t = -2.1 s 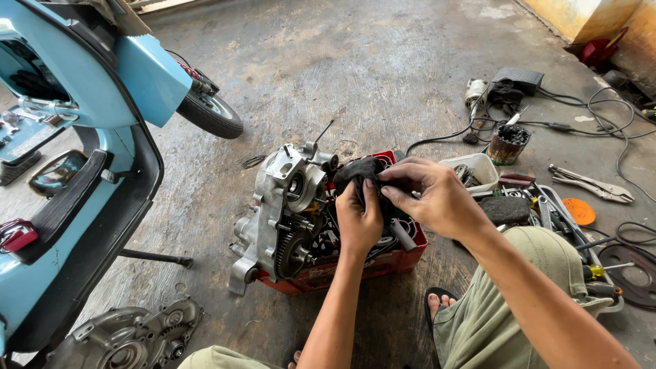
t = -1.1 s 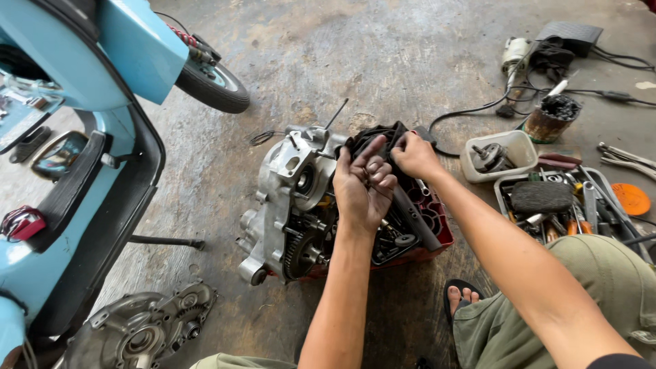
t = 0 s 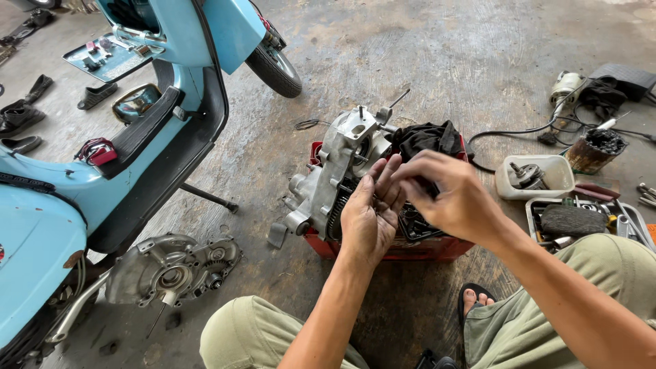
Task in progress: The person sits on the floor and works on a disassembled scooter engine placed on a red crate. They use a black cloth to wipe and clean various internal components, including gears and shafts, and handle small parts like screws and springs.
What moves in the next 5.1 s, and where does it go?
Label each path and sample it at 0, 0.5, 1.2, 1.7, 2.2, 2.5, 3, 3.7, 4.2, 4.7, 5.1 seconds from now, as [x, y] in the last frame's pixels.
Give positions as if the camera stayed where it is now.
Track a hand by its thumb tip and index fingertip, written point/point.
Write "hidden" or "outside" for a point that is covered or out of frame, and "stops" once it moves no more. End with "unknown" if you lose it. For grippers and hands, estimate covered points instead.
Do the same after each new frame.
small steel bolt: hidden hidden [385, 182] [383, 165] [377, 170] [373, 173] [336, 186] [329, 185] [317, 172] [336, 155] [360, 135]
left hand: [367, 176]/[381, 161] [367, 177]/[382, 162] [378, 182]/[382, 184] [382, 162]/[381, 166] [307, 144]/[312, 146] [292, 158]/[300, 158] [317, 181]/[321, 177] [321, 176]/[321, 176] [315, 174]/[317, 174] [286, 156]/[290, 160] [323, 152]/[328, 154]
right hand: [403, 183]/[393, 175] [376, 202]/[369, 193] [392, 190]/[382, 183] [391, 173]/[385, 158] [377, 151]/[378, 147] [376, 178]/[372, 176] [342, 194]/[340, 190] [338, 190]/[344, 185] [327, 178]/[332, 182] [302, 169]/[314, 166] [360, 136]/[362, 122]

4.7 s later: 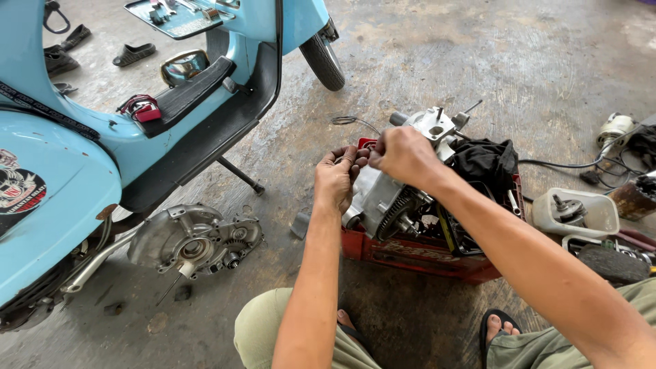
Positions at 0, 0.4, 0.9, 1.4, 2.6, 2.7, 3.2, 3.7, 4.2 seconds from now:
small steel bolt: [420, 151] [464, 134] [503, 160] [499, 159] [498, 162] [495, 163] [489, 166] [497, 162] [496, 162]
left hand: [355, 144]/[355, 149] [409, 146]/[414, 148] [474, 156]/[480, 158] [477, 153]/[483, 153] [492, 150]/[489, 156] [491, 150]/[486, 156] [461, 144]/[479, 152] [460, 172]/[457, 146] [447, 172]/[445, 141]
right hand: [372, 160]/[382, 160] [468, 134]/[467, 120] [526, 152]/[531, 150] [521, 152]/[528, 157] [515, 159]/[519, 167] [509, 161]/[512, 168] [501, 165]/[499, 167] [508, 168]/[502, 164] [508, 168]/[503, 162]

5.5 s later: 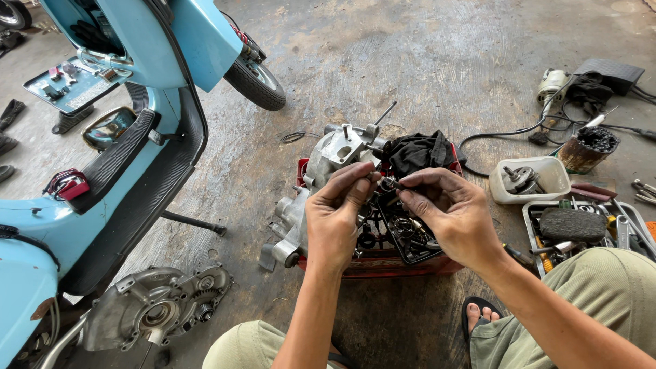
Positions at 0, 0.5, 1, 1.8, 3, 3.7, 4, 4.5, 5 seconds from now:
small steel bolt: [391, 184] [390, 182] [394, 183] [399, 186] [401, 189] stops
small steel nut: [377, 182] [379, 179] [383, 180] [388, 185] [391, 188] [396, 190] stops
left hand: [369, 180]/[370, 166] [381, 186]/[370, 164] [386, 189]/[377, 168] [386, 190]/[382, 177] [383, 186]/[389, 174] [397, 191]/[397, 178] [399, 194]/[396, 175] [388, 192]/[401, 180] [397, 195]/[401, 174]
right hand: [402, 195]/[402, 184] [403, 192]/[404, 183] [406, 191]/[407, 183] [411, 186]/[408, 187] [414, 181]/[410, 199] [417, 182]/[410, 199] [417, 183]/[411, 199] stops

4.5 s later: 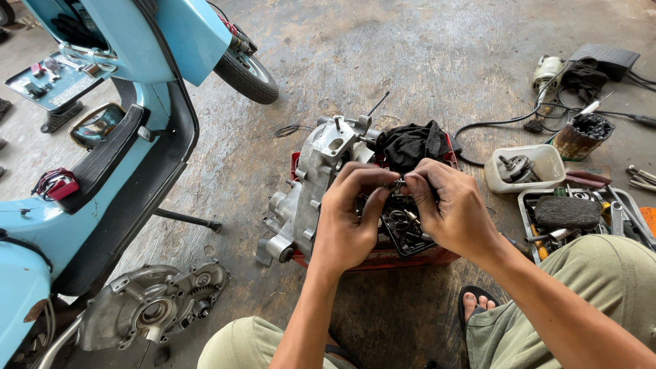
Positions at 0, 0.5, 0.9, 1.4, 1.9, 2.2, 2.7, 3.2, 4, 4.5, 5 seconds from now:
small steel bolt: [400, 183] [398, 184] [396, 186] [401, 186] [396, 188] [399, 189] [395, 190] [420, 179] [443, 188] [445, 196] [447, 196]
small steel nut: [395, 183] [391, 185] [392, 185] [395, 185] [393, 187] [393, 188] [391, 190] [416, 179] [439, 186] [442, 190] [446, 193]
left hand: [380, 183]/[394, 171] [390, 187]/[393, 165] [387, 185]/[392, 179] [388, 185]/[390, 181] [385, 183]/[390, 184] [391, 188]/[394, 185] [385, 188]/[389, 186] [407, 177]/[411, 176] [431, 186]/[434, 185] [434, 191]/[443, 195] [432, 191]/[442, 191]
right hand: [408, 174]/[403, 192] [409, 175]/[408, 193] [407, 176]/[408, 196] [413, 173]/[418, 206] [405, 181]/[413, 211] [408, 180]/[417, 218] [407, 183]/[399, 209] [432, 174]/[430, 190] [454, 187]/[446, 201] [448, 179]/[473, 218] [459, 182]/[454, 216]

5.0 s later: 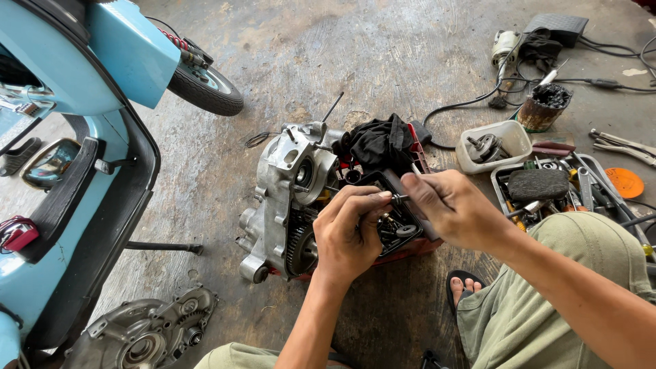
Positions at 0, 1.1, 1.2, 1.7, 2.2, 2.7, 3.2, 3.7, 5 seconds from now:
left hand: [380, 197]/[390, 197] [405, 179]/[407, 179] [412, 176]/[415, 176] [496, 127]/[489, 121] [459, 128]/[460, 123] [368, 219]/[367, 212] [384, 258]/[377, 243] [364, 231]/[365, 227] [357, 246]/[364, 235]
right hand: [412, 180]/[413, 215] [518, 144]/[531, 157] [519, 140]/[533, 152] [528, 126]/[530, 139] [538, 97]/[530, 103] [417, 184]/[414, 183] [412, 207]/[409, 200] [405, 237]/[408, 223] [412, 211]/[401, 205]

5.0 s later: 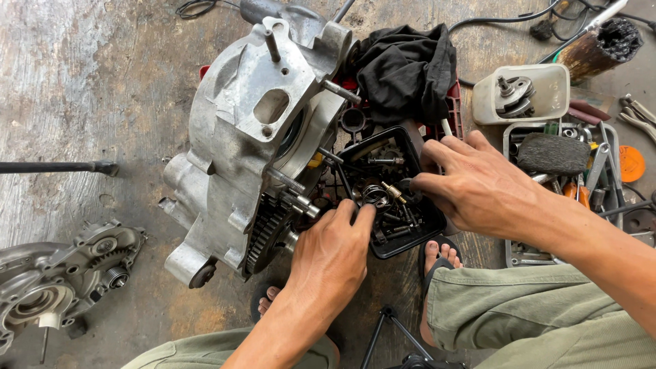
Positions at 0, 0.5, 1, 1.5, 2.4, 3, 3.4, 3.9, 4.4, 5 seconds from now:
black cloth: [406, 72] [406, 72] [406, 72] [406, 72] [401, 62] [562, 89] [588, 168] [582, 308] [529, 307] [505, 294]
left hand: [349, 239]/[361, 225] [356, 227]/[361, 216] [360, 228]/[359, 214] [408, 245]/[402, 227] [387, 234]/[379, 232] [527, 186]/[526, 152] outside outside [570, 311]/[578, 290] [525, 297]/[488, 276]
right hand: [434, 197]/[420, 184] [407, 228]/[412, 230] [406, 212]/[412, 218] [439, 216]/[425, 217] [423, 73]/[452, 51] outside [627, 210]/outside outside/[626, 288] outside [600, 340]/[542, 326]

